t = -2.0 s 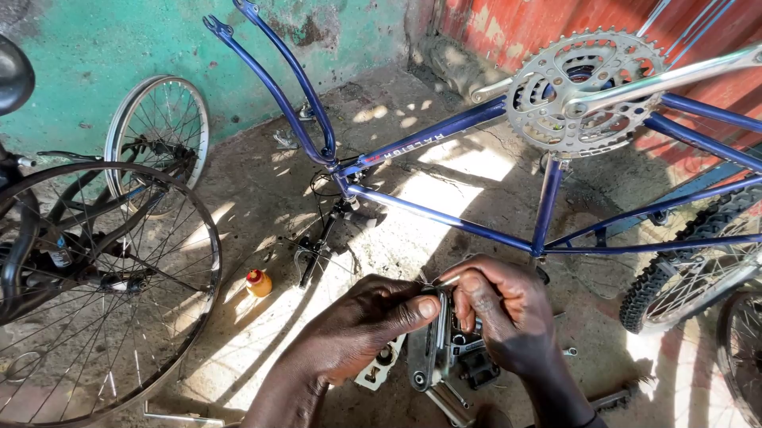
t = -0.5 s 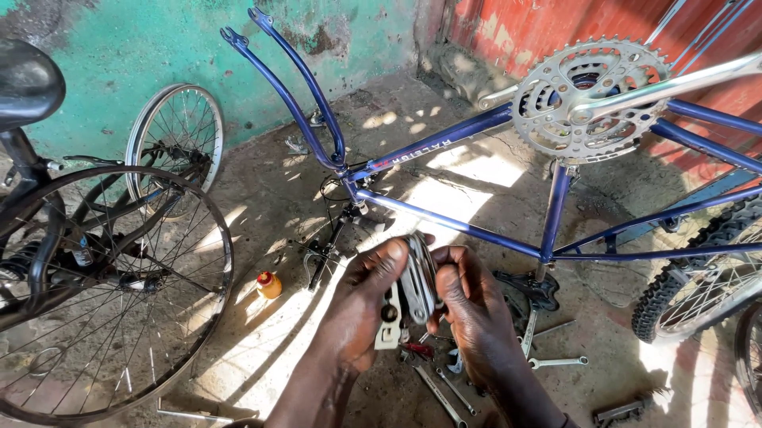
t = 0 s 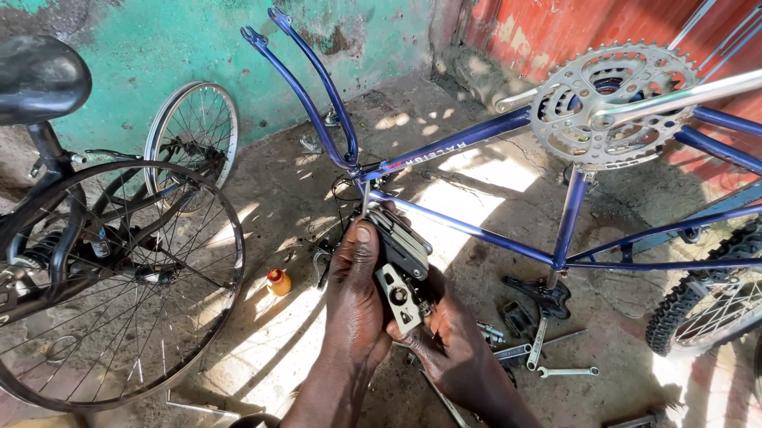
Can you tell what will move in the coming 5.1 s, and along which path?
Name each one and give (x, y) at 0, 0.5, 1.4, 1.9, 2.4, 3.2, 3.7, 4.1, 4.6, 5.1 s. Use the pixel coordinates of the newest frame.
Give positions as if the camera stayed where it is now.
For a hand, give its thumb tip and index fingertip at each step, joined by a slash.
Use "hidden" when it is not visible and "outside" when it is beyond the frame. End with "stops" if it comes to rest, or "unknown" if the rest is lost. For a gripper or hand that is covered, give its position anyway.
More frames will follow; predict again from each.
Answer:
folding hex key multi-tool: (399, 241) (340, 257) (422, 284) (423, 286) (415, 283) (409, 292) (398, 298) (400, 303) (399, 288) (396, 291)
silver bicycle pedal body: (400, 297) (480, 271) (503, 270) (502, 273) (498, 267) (475, 273) (443, 283) (445, 289) (450, 276) (437, 284)
left hand: (367, 230)/(394, 215) (373, 257)/(374, 237) (461, 318)/(464, 279) (460, 312)/(466, 280) (450, 294)/(446, 270) (435, 284)/(438, 252) (414, 303)/(412, 250) (438, 310)/(432, 264) (437, 307)/(429, 264) (436, 298)/(431, 285)
right hand: (387, 324)/(390, 250) (466, 282)/(475, 234) (487, 284)/(486, 232) (488, 271)/(493, 231) (487, 273)/(491, 229) (467, 272)/(461, 241) (450, 285)/(434, 256) (458, 303)/(456, 260) (455, 295)/(453, 273) (441, 297)/(439, 267)

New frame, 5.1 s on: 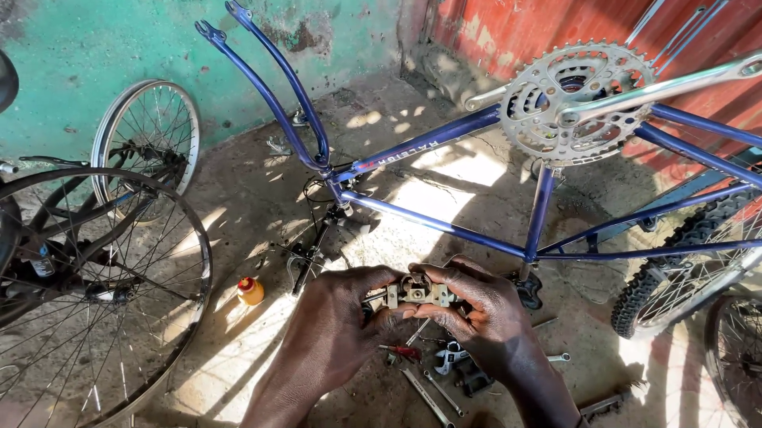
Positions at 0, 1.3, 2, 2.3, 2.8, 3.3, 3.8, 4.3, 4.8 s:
folding hex key multi-tool: (374, 302) (364, 296) (385, 308) (403, 324) (398, 326) (391, 331) stops
silver bicycle pedal body: (416, 291) (409, 276) (416, 236) (435, 246) (423, 248) (410, 255) stops
steel pedal spindle: hidden (445, 277) (467, 227) (479, 239) (472, 232) (461, 240) stops
left hand: (415, 307)/(409, 293) (409, 291)/(395, 297) (414, 256)/(414, 246) (435, 263)/(438, 249) (426, 260)/(428, 254) (418, 270)/(422, 268) stops
right hand: (421, 304)/(417, 273) (458, 272)/(459, 299) (462, 238)/(444, 226) (485, 224)/(498, 244) (458, 243)/(465, 220) (449, 266)/(443, 214) (444, 259)/(450, 214) (453, 266)/(437, 209) (448, 269)/(440, 229)

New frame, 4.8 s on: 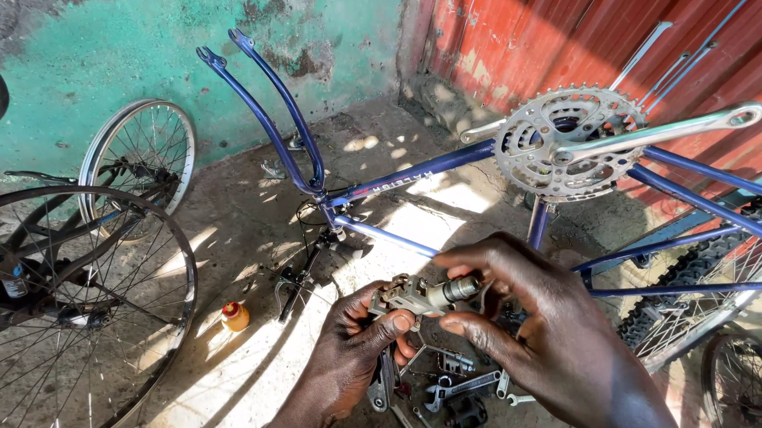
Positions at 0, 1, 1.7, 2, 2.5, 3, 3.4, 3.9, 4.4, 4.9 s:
folding hex key multi-tool: (383, 380) (428, 364) (401, 370) (394, 373) (378, 379) (382, 376) stops
silver bicycle pedal body: (407, 297) (453, 287) (425, 290) (419, 291) (407, 298) (413, 297) (411, 296) (412, 295) (416, 296) (420, 297)
steel pedal spindle: (460, 289) (520, 279) (487, 283) (476, 283) (462, 291) (466, 292) (466, 288) (466, 286) (462, 290) (473, 282)
left hand: (411, 314)/(413, 314) (454, 304)/(456, 298) (430, 308)/(436, 300) (425, 310)/(427, 304) (411, 315)/(416, 308) (415, 312)/(420, 304) (415, 312)/(419, 305) (415, 314)/(418, 301) (417, 317)/(421, 300) (422, 319)/(427, 307)
right hand: (441, 320)/(433, 274) (518, 283)/(499, 283) (481, 290)/(460, 284) (466, 301)/(459, 268) (458, 315)/(446, 271) (459, 304)/(448, 294) (464, 299)/(449, 286) (463, 290)/(460, 289) (456, 288)/(459, 292) (468, 296)/(453, 270)

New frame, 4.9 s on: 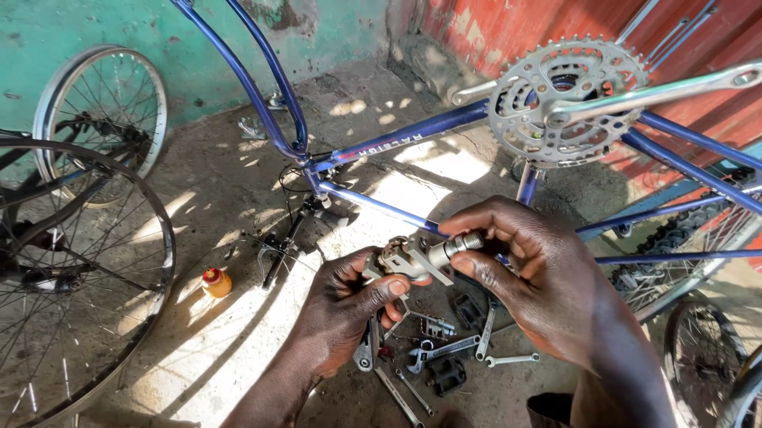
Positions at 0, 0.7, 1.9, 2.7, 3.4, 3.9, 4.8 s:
folding hex key multi-tool: (368, 341) (367, 342) (367, 343) (377, 280) (370, 278) (365, 274) (339, 277)
silver bicycle pedal body: (406, 260) (406, 261) (404, 260) (419, 258) (403, 254) (398, 254) (390, 259)
steel pedal spindle: (462, 244) (468, 249) (465, 246) hidden hidden hidden (446, 246)
left hand: (407, 282)/(413, 270) (412, 284)/(410, 274) (409, 282)/(410, 278) (412, 284)/(404, 254) (403, 281)/(384, 256) (402, 281)/(370, 252) (387, 279)/(371, 251)
right hand: (456, 257)/(441, 231) (467, 262)/(462, 239) (463, 257)/(451, 250) (452, 261)/(444, 236) (418, 262)/(404, 243) (421, 256)/(415, 250) (427, 265)/(426, 246)

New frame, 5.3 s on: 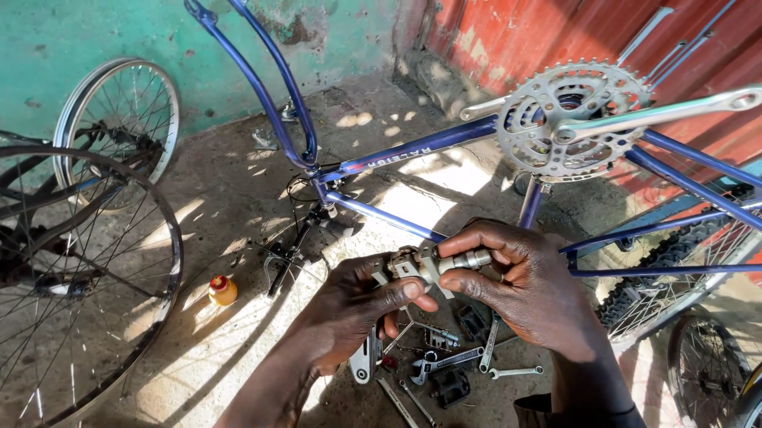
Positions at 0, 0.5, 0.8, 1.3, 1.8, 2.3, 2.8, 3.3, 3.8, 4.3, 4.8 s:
folding hex key multi-tool: (367, 352) (380, 349) (383, 351) (388, 351) (387, 352) (387, 350) (382, 359) (380, 370) (372, 375) (374, 381) (391, 309)
silver bicycle pedal body: (411, 267) (419, 265) (422, 271) (423, 272) (423, 269) (421, 271) (412, 290) (404, 319) (388, 334) (375, 336) (405, 251)
steel pedal spindle: (472, 259) (477, 253) (472, 264) (482, 262) (494, 262) (512, 252) (570, 254) (572, 265) (574, 262) (573, 263) (572, 201)
left hand: (419, 286)/(432, 279) (425, 280)/(434, 271) (427, 287)/(438, 285) (429, 290)/(442, 280) (426, 288)/(438, 283) (422, 286)/(432, 272) (411, 303)/(435, 286) (413, 340)/(437, 308) (401, 325)/(417, 318) (399, 327)/(409, 325) (393, 264)/(441, 254)
right hand: (442, 279)/(441, 254) (475, 263)/(467, 253) (469, 262)/(469, 267) (470, 267)/(474, 275) (499, 263)/(475, 265) (532, 265)/(516, 240) (611, 270)/(603, 241) (617, 273)/(604, 244) (625, 275)/(603, 247) (623, 278)/(605, 246) (595, 217)/(593, 184)

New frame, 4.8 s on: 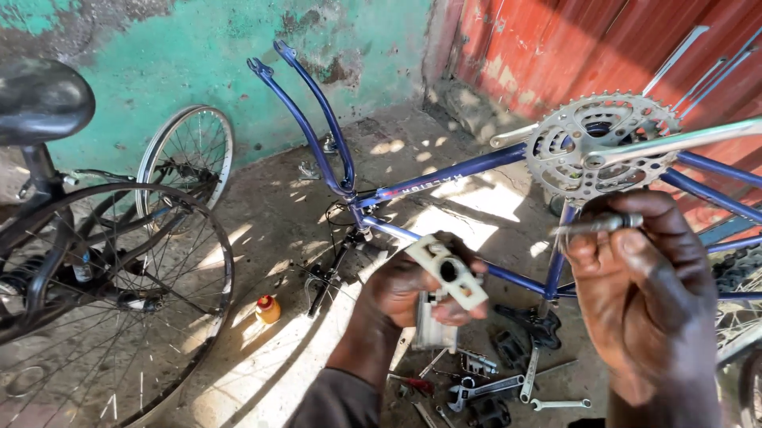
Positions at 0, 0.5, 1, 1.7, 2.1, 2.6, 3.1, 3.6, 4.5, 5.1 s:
folding hex key multi-tool: (435, 321) (502, 364) (511, 370) (499, 365) (504, 363) (502, 364) (497, 351) (461, 323) (424, 315) (413, 318)
silver bicycle pedal body: (446, 269) (526, 327) (537, 351) (526, 321) (545, 326) (560, 340) (532, 326) (461, 272) (437, 261) (427, 266)
steel pedal spindle: (599, 224) (603, 222) (608, 227) (591, 229) (590, 229) (591, 227) (582, 229) (561, 237) (554, 236) (555, 249)
left hand: (435, 280)/(479, 271) (508, 332)/(569, 329) (514, 338)/(579, 345) (505, 324)/(567, 322) (523, 329)/(583, 328) (533, 346)/(551, 341) (508, 332)/(542, 292) (455, 291)/(486, 267) (429, 276)/(465, 255) (418, 278)/(454, 262)
right hand: (622, 238)/(617, 208) (623, 243)/(626, 209) (629, 250)/(630, 221) (612, 251)/(609, 221) (611, 252)/(610, 221) (613, 245)/(612, 219) (603, 248)/(609, 221) (584, 257)/(595, 232) (588, 253)/(584, 225) (588, 269)/(592, 239)

